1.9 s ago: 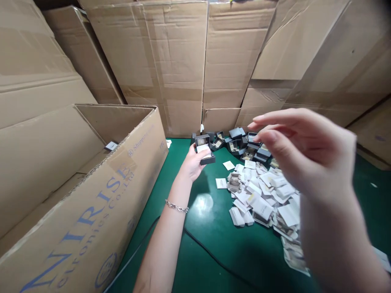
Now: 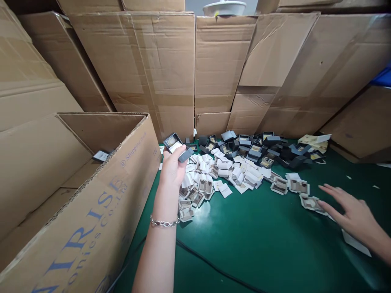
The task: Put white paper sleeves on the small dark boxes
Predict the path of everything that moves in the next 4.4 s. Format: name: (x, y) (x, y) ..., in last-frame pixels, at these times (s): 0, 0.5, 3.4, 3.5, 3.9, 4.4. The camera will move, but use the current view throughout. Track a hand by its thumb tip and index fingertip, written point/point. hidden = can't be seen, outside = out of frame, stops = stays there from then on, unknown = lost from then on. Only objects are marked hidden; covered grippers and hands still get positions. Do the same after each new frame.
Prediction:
small dark hinged box: (177, 147) (177, 150) (191, 153) (193, 154) (201, 153) (202, 154)
flat white paper piece: (175, 147) (176, 148) (191, 152) (192, 153) (200, 154) (200, 156)
left hand: (184, 146)/(174, 145) (182, 147)/(176, 147) (195, 160)/(189, 145) (196, 161)/(190, 146) (200, 165)/(200, 142) (201, 165)/(202, 147)
right hand: (319, 204)/(315, 186) (289, 182)/(288, 170) unknown

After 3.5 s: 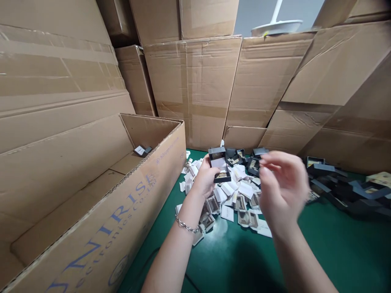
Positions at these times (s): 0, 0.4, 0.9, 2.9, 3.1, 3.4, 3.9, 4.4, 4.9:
small dark hinged box: (219, 164) (228, 166) (229, 167) (208, 161) (208, 161) (206, 159) (214, 160) (219, 162) (223, 163)
flat white paper piece: (219, 164) (226, 167) (226, 168) (208, 158) (207, 158) (207, 157) (214, 160) (218, 163) (222, 165)
white paper lid liner: hidden hidden hidden hidden hidden hidden (243, 174) (241, 163) (238, 162)
left hand: (221, 172)/(217, 157) (224, 177)/(228, 155) (226, 178)/(229, 159) (213, 162)/(210, 157) (213, 161)/(211, 155) (213, 161)/(211, 156) (217, 165)/(212, 154) (219, 165)/(219, 161) (225, 166)/(224, 160)
right hand: (260, 174)/(262, 163) (222, 171)/(222, 160) (221, 169)/(220, 165) (252, 164)/(249, 160) (254, 177)/(252, 174) (249, 181)/(249, 177) (245, 175)/(243, 175) (246, 162)/(244, 161) (240, 162)/(237, 161)

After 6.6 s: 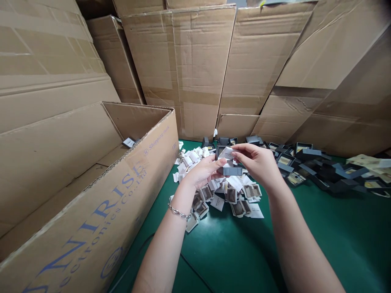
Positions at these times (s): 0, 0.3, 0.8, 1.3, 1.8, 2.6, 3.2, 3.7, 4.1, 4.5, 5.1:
small dark hinged box: (227, 161) (228, 162) (230, 164) (225, 165) (205, 149) (204, 145) (206, 147) (208, 147) (209, 147) (215, 149) (219, 149)
flat white paper piece: (223, 160) (225, 162) (227, 167) (223, 168) (205, 149) (203, 146) (208, 147) (209, 148) (209, 148) (215, 150) hidden
white paper lid liner: (227, 154) (225, 156) (228, 156) (224, 158) (199, 142) (200, 140) hidden hidden hidden hidden hidden
white padded sleeve insert: hidden hidden hidden hidden (213, 185) (232, 166) (221, 155) (220, 155) (223, 156) (229, 153) (228, 155)
left hand: (229, 158)/(229, 158) (232, 162)/(231, 158) (237, 171)/(233, 158) (224, 169)/(226, 158) (205, 149)/(202, 142) (205, 150)/(200, 141) (212, 151)/(205, 141) unknown
right hand: (233, 153)/(229, 150) (231, 153)/(227, 153) (226, 154)/(225, 150) (223, 160)/(221, 154) (215, 194)/(208, 182) (231, 169)/(225, 165) (225, 161)/(223, 141) (219, 163)/(223, 146) (219, 163)/(218, 149) (224, 154)/(224, 146) (222, 156)/(223, 149)

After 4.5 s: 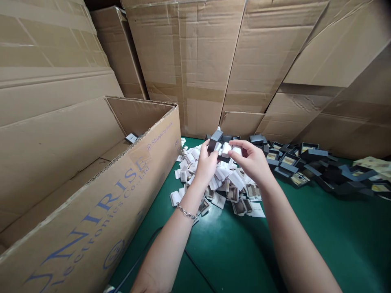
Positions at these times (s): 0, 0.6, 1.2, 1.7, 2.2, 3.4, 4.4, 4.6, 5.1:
white padded sleeve insert: (232, 151) (231, 153) (228, 152) (227, 151) (224, 150) (218, 148) (220, 151) (218, 153) (217, 153)
left hand: (218, 150)/(215, 140) (219, 150)/(218, 138) (219, 147)/(216, 138) (224, 153)/(220, 142) (224, 155)/(216, 141) (223, 158)/(212, 140) (222, 161)/(212, 137) (220, 162)/(212, 138) (216, 157)/(212, 140)
right hand: (227, 152)/(227, 144) (225, 154)/(226, 147) (223, 152)/(223, 147) (231, 149)/(227, 144) (229, 149)/(226, 143) (224, 150)/(224, 143) (228, 152)/(224, 150) (228, 156)/(224, 153) (221, 165)/(217, 154)

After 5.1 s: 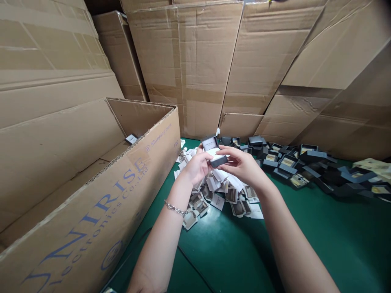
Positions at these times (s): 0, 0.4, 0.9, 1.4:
white paper lid liner: (210, 145) (209, 145) (220, 153) (217, 147)
white padded sleeve insert: (215, 155) (215, 155) (223, 159) (220, 156)
left hand: (214, 159)/(210, 141) (216, 161)/(209, 137) (226, 166)/(212, 135) (222, 155)/(211, 137)
right hand: (219, 167)/(215, 155) (222, 162)/(221, 150) (217, 154)/(215, 158) (221, 148)/(216, 158)

